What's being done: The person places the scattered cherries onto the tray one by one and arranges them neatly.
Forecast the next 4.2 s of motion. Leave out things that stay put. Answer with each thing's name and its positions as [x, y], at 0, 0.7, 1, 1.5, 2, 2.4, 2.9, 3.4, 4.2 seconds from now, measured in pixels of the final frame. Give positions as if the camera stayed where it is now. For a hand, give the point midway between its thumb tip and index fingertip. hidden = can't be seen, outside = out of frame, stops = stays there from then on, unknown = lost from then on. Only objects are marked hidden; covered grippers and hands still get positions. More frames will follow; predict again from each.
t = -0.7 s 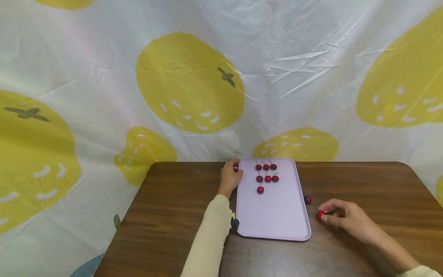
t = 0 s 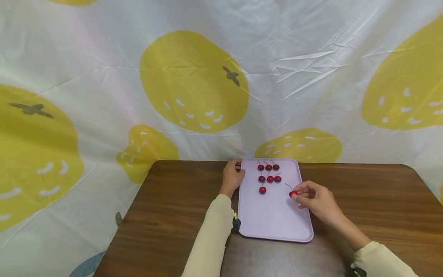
bright red cherry: [293, 194] [276, 192] [273, 192] stops
right hand: [291, 191] [276, 190] [274, 189] [273, 188] [273, 188] [283, 193] [308, 200] [312, 196] [306, 195]

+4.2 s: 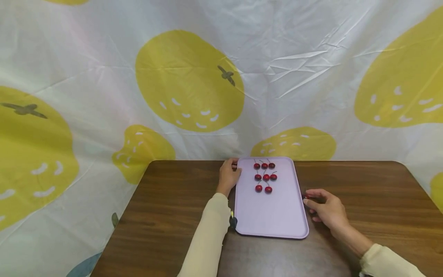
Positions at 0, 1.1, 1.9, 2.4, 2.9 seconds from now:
dark red cherry: [306, 199] [298, 191] [277, 189] stops
right hand: [302, 193] [296, 188] [277, 186] stops

